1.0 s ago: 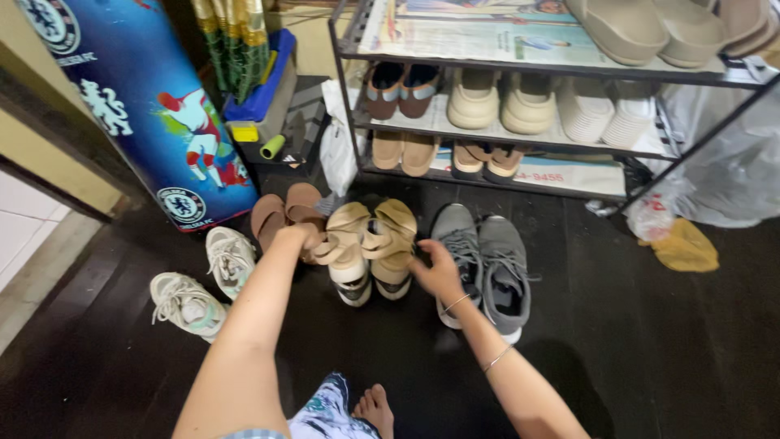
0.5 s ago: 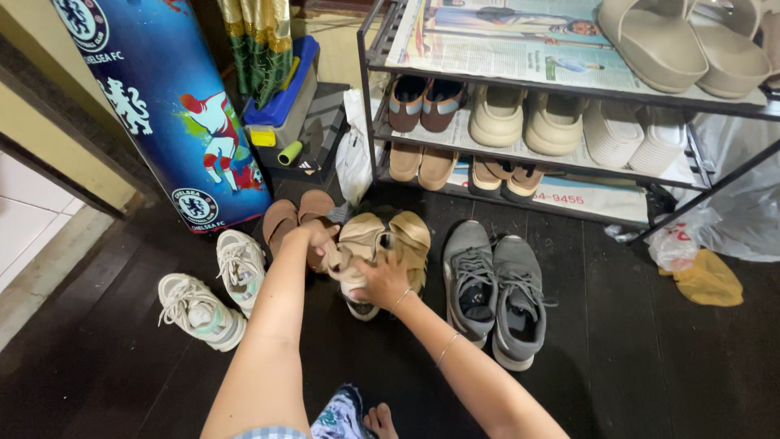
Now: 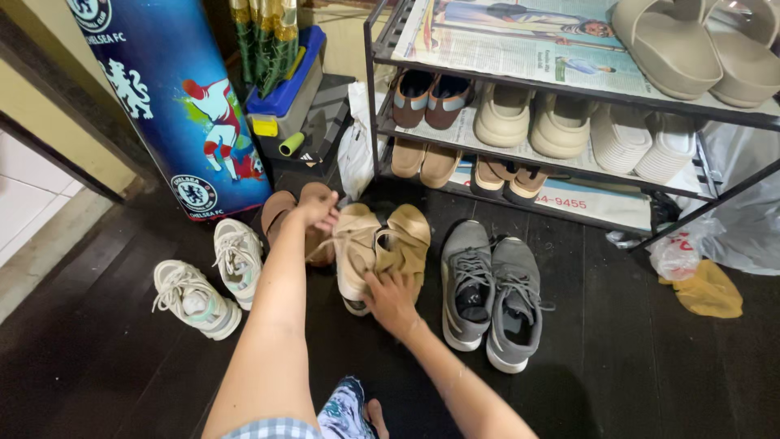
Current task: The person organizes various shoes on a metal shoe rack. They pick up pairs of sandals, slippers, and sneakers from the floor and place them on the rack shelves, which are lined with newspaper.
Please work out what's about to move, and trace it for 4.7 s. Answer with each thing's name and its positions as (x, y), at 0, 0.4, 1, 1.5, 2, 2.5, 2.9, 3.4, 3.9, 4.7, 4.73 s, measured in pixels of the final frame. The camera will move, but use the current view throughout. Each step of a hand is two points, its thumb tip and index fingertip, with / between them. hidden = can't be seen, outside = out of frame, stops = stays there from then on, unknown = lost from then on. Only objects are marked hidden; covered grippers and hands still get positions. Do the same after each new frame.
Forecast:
pair of beige strappy sandals: (380, 251) (380, 261) (372, 262) (373, 262) (387, 258) (511, 253) outside outside (767, 391) stops
left hand: (336, 195)/(336, 218) (314, 190)/(310, 218) (307, 185)/(305, 206) (309, 186)/(306, 207) (311, 187)/(300, 204) (371, 178)/(365, 202) (511, 214)/(495, 225) (613, 326)/(599, 324) (586, 323)/(572, 320) (373, 236)/(370, 225) (361, 233)/(358, 221)
right hand: (363, 297)/(366, 276) (364, 313)/(369, 311) (372, 326)/(371, 325) (372, 325)/(372, 325) (378, 315)/(382, 302) (573, 300)/(564, 253) outside outside outside/(756, 437) (554, 306)/(544, 298) (543, 308)/(531, 298)

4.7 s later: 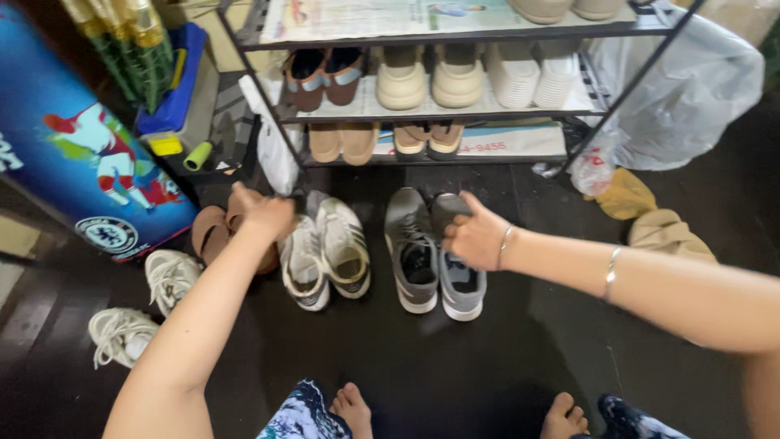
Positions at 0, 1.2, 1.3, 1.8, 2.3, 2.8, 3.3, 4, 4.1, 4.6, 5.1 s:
pair of white sneakers with black stripes: (324, 252) (324, 252) (316, 246) (316, 244) (354, 216) (437, 154) (618, 150) (726, 268) (704, 268) (691, 278) (690, 276)
left hand: (288, 222)/(284, 210) (223, 247)/(206, 239) (219, 245)/(208, 238) (222, 241)/(212, 231) (232, 239)/(218, 223) (236, 234)/(230, 229) (266, 215)/(253, 208) (301, 207)/(284, 196) (315, 202)/(299, 194) (376, 208)/(372, 189) (350, 207)/(347, 190)
right hand: (468, 252)/(457, 245) (312, 315)/(314, 278) (310, 313)/(313, 277) (320, 298)/(328, 275) (416, 267)/(413, 232) (535, 213)/(527, 172) (704, 235)/(715, 187) (700, 311)/(736, 292) (664, 316)/(696, 301) (650, 319)/(673, 279) (655, 317)/(670, 278)

